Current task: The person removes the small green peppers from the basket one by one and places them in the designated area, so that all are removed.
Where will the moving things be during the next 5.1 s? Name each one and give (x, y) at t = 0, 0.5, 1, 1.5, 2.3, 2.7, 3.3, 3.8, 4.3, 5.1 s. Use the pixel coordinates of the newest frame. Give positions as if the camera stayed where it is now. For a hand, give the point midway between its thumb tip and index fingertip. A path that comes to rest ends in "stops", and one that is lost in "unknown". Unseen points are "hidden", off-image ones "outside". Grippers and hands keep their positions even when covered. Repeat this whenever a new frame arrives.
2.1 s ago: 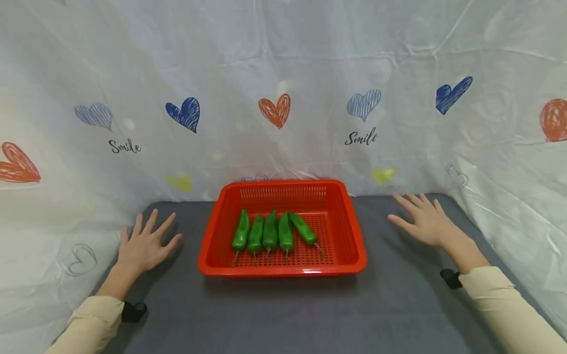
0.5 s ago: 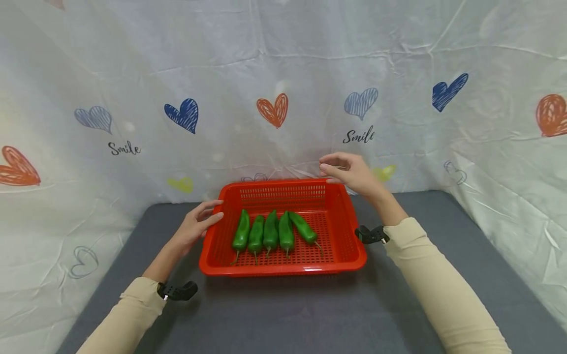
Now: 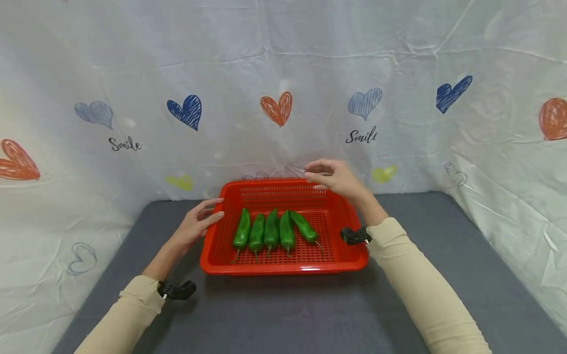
small green pepper: (305, 227) (305, 227) (305, 227) (305, 227) (303, 230) (302, 230) (302, 231) (301, 223) (299, 208) (318, 196)
right hand: (303, 174) (290, 186) (284, 195) (289, 204) (292, 214) (291, 214) (291, 216) (289, 207) (289, 192) (309, 176)

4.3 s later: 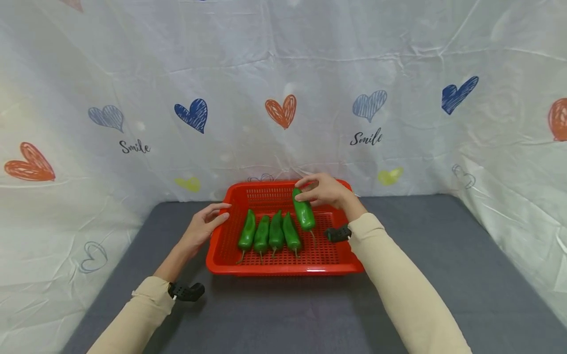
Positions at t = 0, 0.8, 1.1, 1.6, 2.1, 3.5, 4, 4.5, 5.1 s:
small green pepper: (303, 209) (321, 197) (328, 195) (344, 192) (364, 189) (374, 207) (372, 213) (370, 216) (373, 218)
right hand: (294, 194) (313, 178) (320, 176) (340, 172) (360, 169) (370, 191) (368, 197) (363, 200) (364, 204)

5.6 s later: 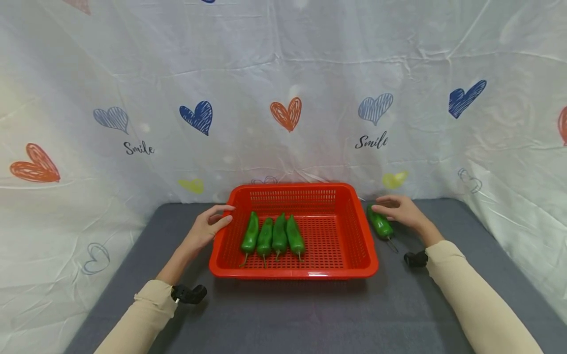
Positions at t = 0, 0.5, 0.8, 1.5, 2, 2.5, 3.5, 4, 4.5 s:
right hand: (374, 204) (378, 193) (372, 188) (352, 180) (334, 177) (314, 175) (286, 200) (288, 209) (289, 214)

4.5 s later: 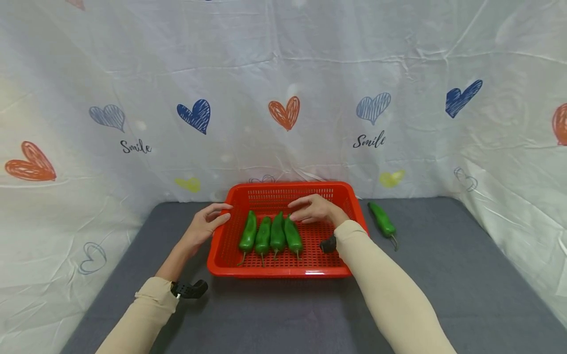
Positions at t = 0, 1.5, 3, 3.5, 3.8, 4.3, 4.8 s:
right hand: (287, 213) (286, 219) (283, 227) (285, 227) (286, 224) (286, 217) (284, 205)

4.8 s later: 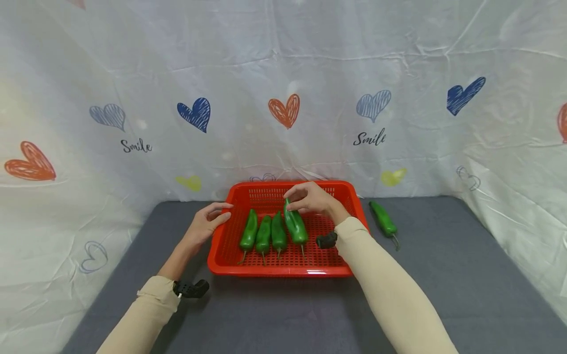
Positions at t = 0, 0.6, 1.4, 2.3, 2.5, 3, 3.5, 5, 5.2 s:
small green pepper: (295, 224) (296, 206) (312, 196) (356, 187) (367, 185) (390, 192) (398, 204) (404, 213) (404, 213)
right hand: (284, 204) (286, 184) (305, 172) (351, 163) (362, 161) (384, 168) (392, 180) (397, 192) (397, 193)

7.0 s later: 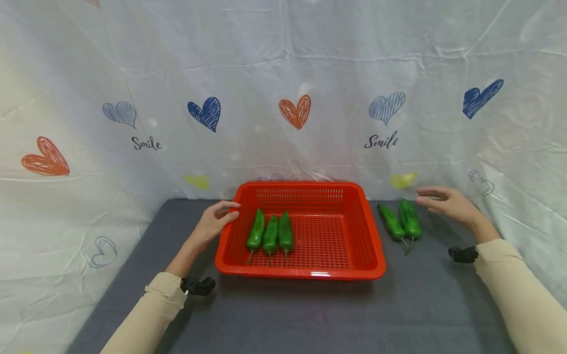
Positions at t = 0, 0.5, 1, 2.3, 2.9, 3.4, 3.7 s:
right hand: (417, 196) (416, 190) (399, 187) (346, 179) (319, 174) (301, 179) (294, 184)

